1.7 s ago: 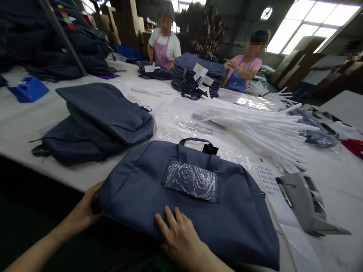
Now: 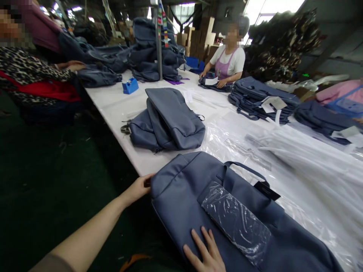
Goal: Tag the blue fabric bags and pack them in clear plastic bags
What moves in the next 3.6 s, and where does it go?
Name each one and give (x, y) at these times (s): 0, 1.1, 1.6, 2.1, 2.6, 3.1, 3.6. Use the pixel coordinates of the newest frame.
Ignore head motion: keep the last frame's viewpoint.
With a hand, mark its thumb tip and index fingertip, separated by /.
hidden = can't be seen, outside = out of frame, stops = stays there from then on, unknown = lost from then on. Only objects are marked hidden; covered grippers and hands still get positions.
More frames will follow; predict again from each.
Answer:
navy blue fabric bag: (230, 225) (213, 213) (217, 218) (223, 227) (222, 242) (222, 220) (268, 200)
left hand: (155, 191)/(158, 177) (183, 258)/(211, 244) unknown
right hand: (191, 260)/(184, 246) outside/(191, 257) outside outside outside outside (328, 248)/(324, 235)

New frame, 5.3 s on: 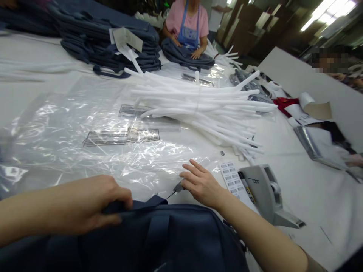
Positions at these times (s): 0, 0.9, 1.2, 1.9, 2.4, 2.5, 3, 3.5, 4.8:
black brand tag with white barcode back: (178, 187) (172, 182) (170, 179) (159, 171) (165, 177) (163, 176) (150, 181) (144, 179) (156, 172)
white QR code tag with black back: hidden hidden (185, 181) (182, 190) (182, 193) (183, 191) (184, 186) (185, 184) (178, 181)
right hand: (184, 184)/(181, 188) (181, 184)/(183, 172) (181, 183)/(186, 175) (194, 190)/(189, 193) (195, 189)/(189, 192) (192, 190)/(188, 191) (190, 186)/(190, 188) (192, 182)/(193, 185) (187, 177)/(180, 164)

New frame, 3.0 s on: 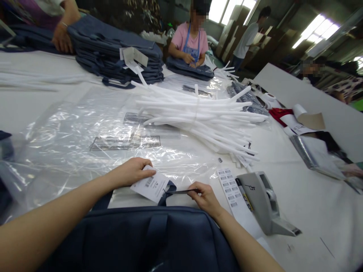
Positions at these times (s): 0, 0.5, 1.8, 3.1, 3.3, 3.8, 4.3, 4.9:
black brand tag with white barcode back: (150, 184) (145, 183) (156, 176) (161, 194) (166, 189) (174, 188) (175, 191) (155, 194)
white QR code tag with black back: (183, 191) (184, 189) (176, 185) (198, 216) (198, 215) (198, 236) (198, 227) (195, 217)
left hand: (156, 171)/(151, 175) (151, 172)/(147, 175) (155, 164)/(146, 169) (161, 188)/(171, 168) (157, 172)/(157, 182) (176, 189)/(171, 164) (173, 190)/(170, 182) (145, 183)/(143, 193)
right hand: (189, 191)/(188, 194) (190, 187)/(191, 190) (186, 181)/(179, 169) (214, 218)/(206, 219) (215, 216)/(206, 218) (212, 245)/(203, 239) (213, 233)/(206, 232) (209, 223)/(204, 223)

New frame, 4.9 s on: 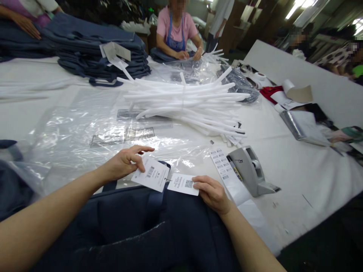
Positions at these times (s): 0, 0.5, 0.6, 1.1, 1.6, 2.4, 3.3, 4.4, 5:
black brand tag with white barcode back: (151, 173) (156, 175) (154, 171) (151, 169) (160, 167) (153, 162) (154, 164) (156, 172) (159, 174)
white QR code tag with black back: (184, 184) (183, 182) (184, 182) (164, 166) (170, 175) (173, 168) (168, 173) (173, 173) (178, 171)
left hand: (141, 165)/(141, 173) (149, 171)/(151, 167) (148, 166)/(153, 154) (137, 163)/(159, 155) (157, 162)/(157, 168) (144, 162)/(151, 164) (145, 161)/(151, 167) (147, 167)/(151, 168) (152, 163)/(154, 170)
right hand: (198, 188)/(193, 188) (192, 200)/(192, 187) (192, 199)/(193, 187) (189, 177)/(185, 167) (170, 181)/(164, 177) (185, 165)/(178, 169) (177, 175)/(173, 177) (182, 175)/(177, 178) (184, 181)/(180, 183)

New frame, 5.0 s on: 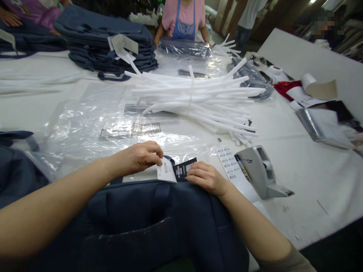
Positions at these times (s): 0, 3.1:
navy blue fabric bag: (142, 227) (115, 242)
left hand: (159, 159)/(161, 166) (99, 175)/(99, 179)
right hand: (191, 179)/(187, 180) (194, 180)/(196, 187)

